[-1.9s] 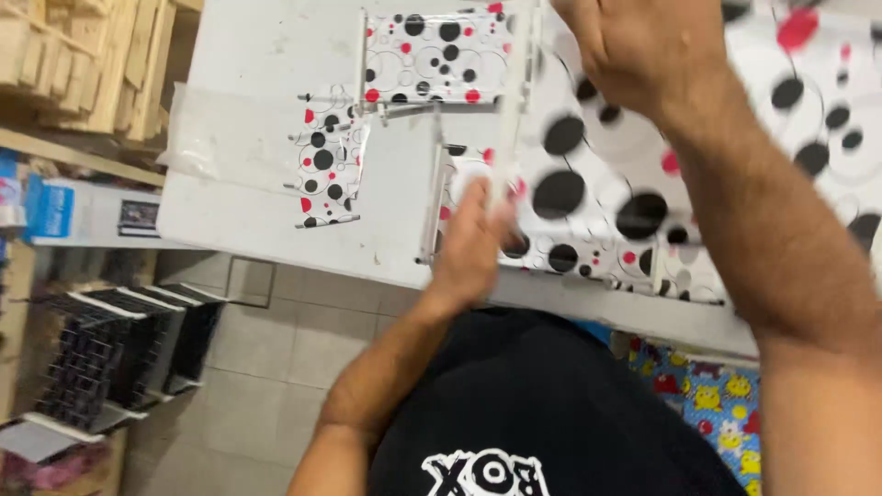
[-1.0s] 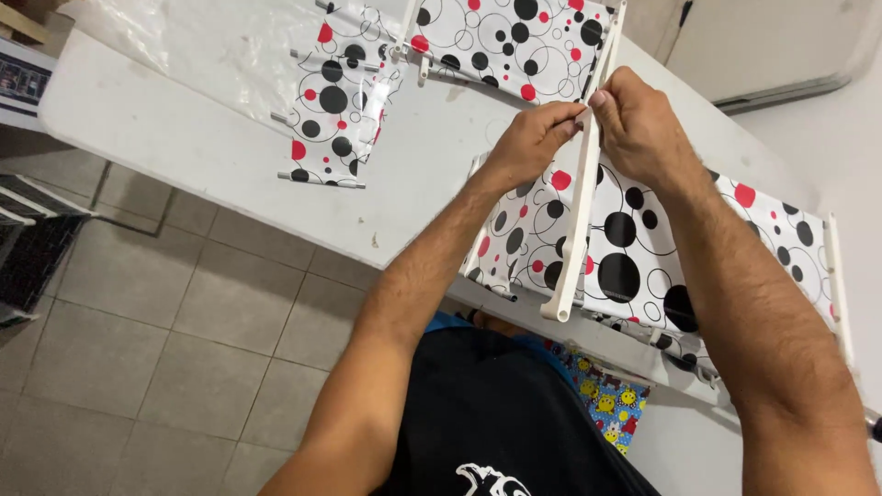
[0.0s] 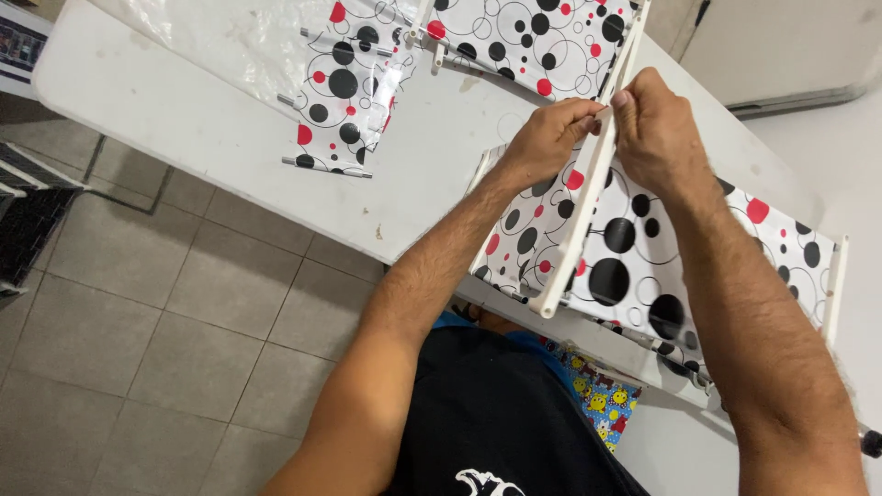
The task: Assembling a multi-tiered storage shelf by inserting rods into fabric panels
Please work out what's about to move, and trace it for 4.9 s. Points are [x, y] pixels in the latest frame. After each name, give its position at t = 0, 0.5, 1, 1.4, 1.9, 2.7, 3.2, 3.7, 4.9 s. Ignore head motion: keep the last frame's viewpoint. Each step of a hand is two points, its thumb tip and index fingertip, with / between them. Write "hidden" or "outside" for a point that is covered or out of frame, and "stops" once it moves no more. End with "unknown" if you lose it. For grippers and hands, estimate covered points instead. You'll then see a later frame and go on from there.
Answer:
polka-dot multi-tier shelf: [655, 251] [650, 259] [633, 264] [618, 261] [643, 267] [645, 271] [669, 308] [681, 311] [680, 304]
left hand: [599, 118]/[608, 123] [550, 148]/[550, 132] [529, 327]/[526, 312] [534, 320]/[524, 308] [519, 306]/[520, 299] [680, 401]/[688, 376] [679, 386]/[675, 375] [683, 387]/[681, 377] [681, 379]/[675, 374]
right hand: [619, 90]/[626, 112] [613, 118]/[617, 104] [537, 328]/[533, 297] [534, 326]/[533, 293] [567, 337]/[575, 268] [708, 398]/[704, 364] [710, 400]/[716, 383] [706, 393]/[724, 371] [699, 392]/[710, 377]

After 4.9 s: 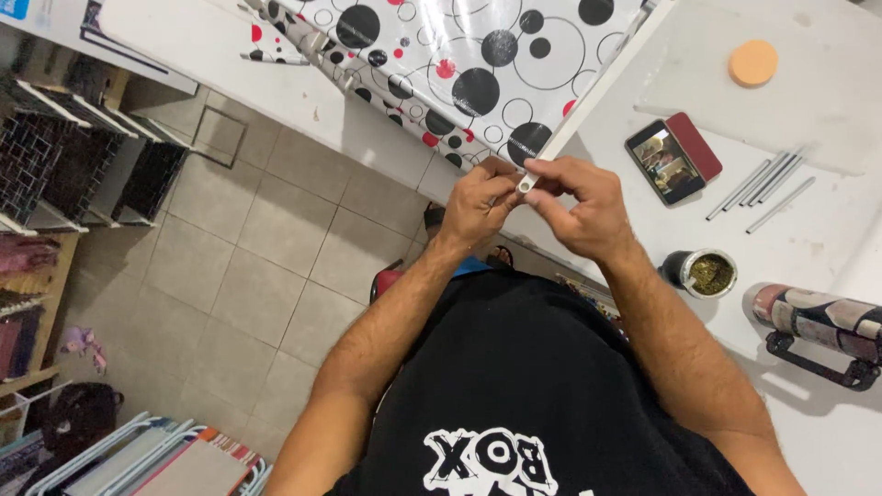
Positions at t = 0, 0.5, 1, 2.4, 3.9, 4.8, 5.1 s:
polka-dot multi-tier shelf: [462, 62] [461, 65] [448, 27] [519, 80] stops
left hand: [524, 190]/[524, 190] [501, 195]/[503, 183] [652, 44]/[646, 4] [656, 6]/[637, 20] stops
right hand: [525, 189]/[525, 161] [519, 191]/[524, 163] [628, 53]/[635, 38] [638, 34]/[625, 56] [630, 31]/[620, 55] [630, 37]/[616, 51] [626, 36]/[620, 60]

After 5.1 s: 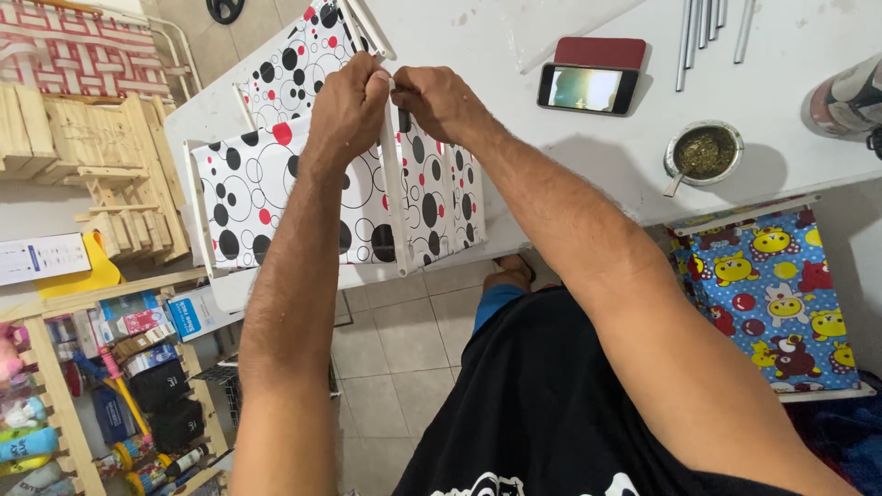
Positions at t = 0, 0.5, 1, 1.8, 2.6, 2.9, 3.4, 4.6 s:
polka-dot multi-tier shelf: [347, 193] [347, 194] [348, 194] [349, 201] [349, 199] [350, 200] [331, 201] [305, 202]
left hand: [377, 74]/[379, 89] [380, 70]/[381, 87] [388, 69]/[387, 93] [382, 79]/[390, 93] [391, 82]/[397, 92] [396, 81]/[393, 96] [389, 86]/[384, 61] [188, 245]/[193, 216]
right hand: [396, 91]/[409, 106] [390, 92]/[402, 106] [391, 98]/[399, 110] [396, 95]/[398, 109] [391, 98]/[398, 111] [400, 108]/[401, 87] [477, 223]/[472, 200] [319, 277]/[328, 206]

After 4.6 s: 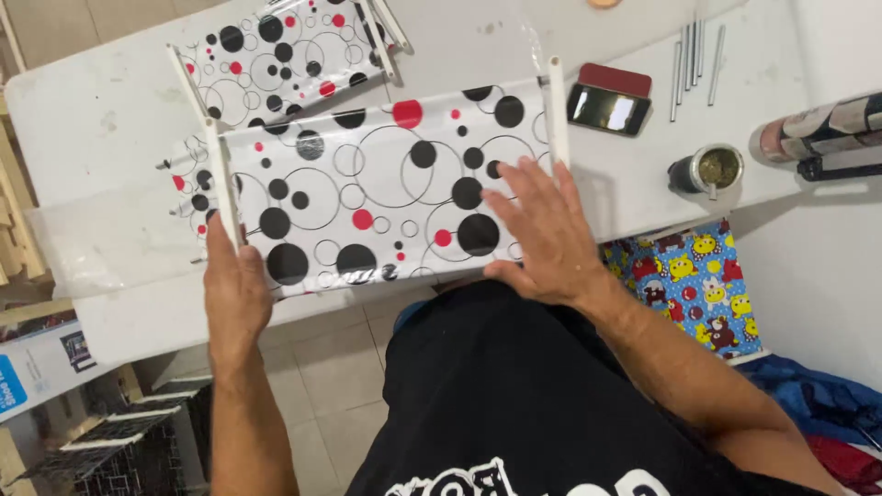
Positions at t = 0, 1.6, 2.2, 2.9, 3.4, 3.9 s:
polka-dot multi-tier shelf: [389, 190] [492, 131] [504, 120] stops
polka-dot fabric panel with rods: [193, 193] [193, 193] [193, 193] [157, 214] [458, 143] [623, 89]
left hand: [244, 242]/[222, 203] [549, 263]/[548, 244] [297, 279]/[293, 271] [238, 217]/[233, 214] [262, 92]/[168, 5] [426, 119]/[395, 102]
right hand: [477, 271]/[483, 187] outside [640, 282]/[646, 291] [671, 263]/[666, 262] unknown

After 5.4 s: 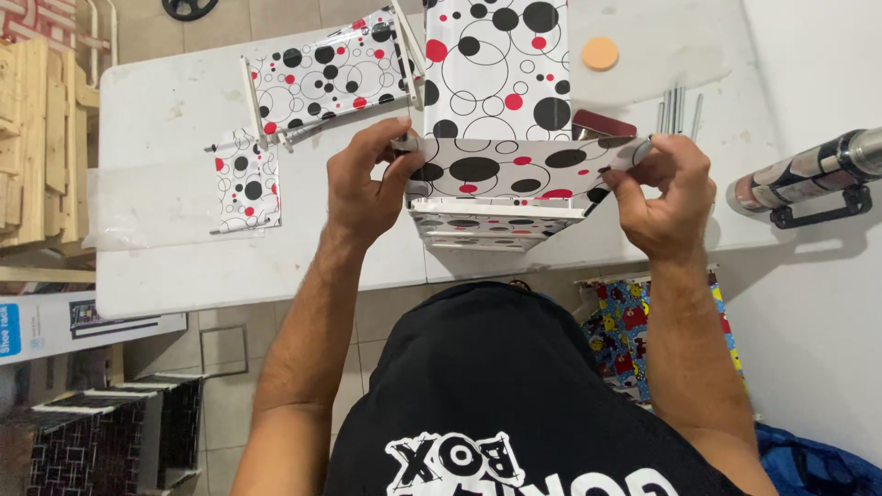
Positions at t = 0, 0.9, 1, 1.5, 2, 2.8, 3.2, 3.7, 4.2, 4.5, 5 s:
polka-dot multi-tier shelf: [496, 96] [496, 96] [496, 96] [496, 96] [496, 96] [496, 96] [496, 96] [496, 96] [484, 101] [463, 111] [435, 117]
polka-dot fabric panel with rods: [510, 168] [519, 194] [520, 199] [517, 195] [508, 203] [498, 209] [499, 208] [489, 247] [453, 225] [368, 160] [224, 184]
left hand: [413, 153]/[400, 120] [418, 196]/[399, 178] [414, 197]/[399, 184] [404, 187]/[392, 168] [401, 179]/[395, 155] [390, 163]/[393, 151] [394, 162]/[421, 156] [405, 254]/[418, 270] [455, 213]/[461, 220] [408, 183]/[415, 186] [153, 195]/[179, 185]
right hand: [605, 166]/[657, 136] [628, 180]/[653, 174] [626, 184]/[654, 182] [622, 185]/[648, 180] [619, 193]/[654, 209] [643, 148]/[619, 186] [641, 151]/[634, 170] [745, 147]/[677, 155] [722, 45]/[700, 66] outside outside

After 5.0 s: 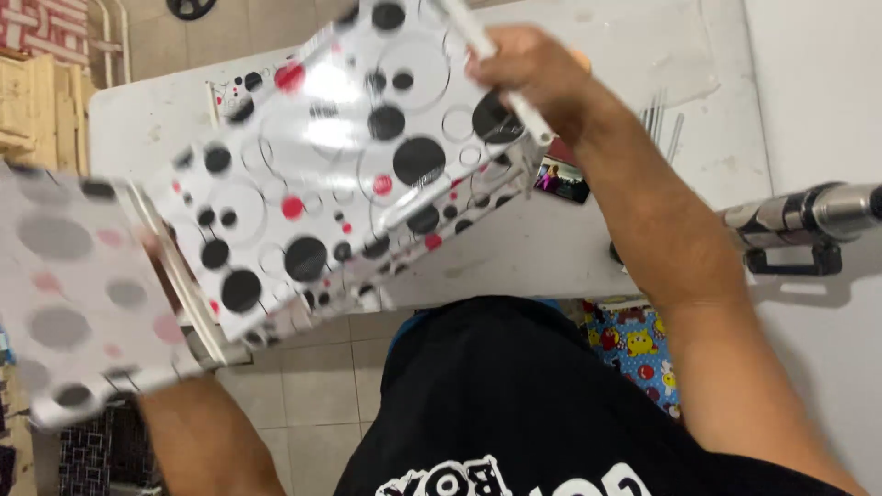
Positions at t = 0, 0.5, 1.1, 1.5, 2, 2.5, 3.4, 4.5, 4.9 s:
polka-dot multi-tier shelf: [351, 172] [535, 115] [394, 164] [403, 191] stops
polka-dot fabric panel with rods: [90, 289] [623, 106] hidden hidden hidden hidden hidden hidden hidden
polka-dot fabric panel with rods: [222, 209] [222, 209] [222, 209] [223, 213] [188, 212] [171, 213] [439, 150] [426, 160] [361, 226]
left hand: [78, 263]/[109, 246] [196, 250]/[195, 244] [246, 263]/[245, 253] [236, 257]/[238, 246] [174, 219]/[179, 214] [97, 175]/[87, 142] [369, 158]/[360, 124] [336, 169]/[344, 145] [230, 211]/[211, 183]
right hand: [469, 72]/[476, 75] [509, 60]/[549, 55] [383, 207]/[401, 205] [391, 273]/[367, 286] [370, 337]/[375, 315] [384, 335]/[365, 303] [483, 127]/[531, 131] [480, 158]/[512, 153] [463, 239]/[480, 196]

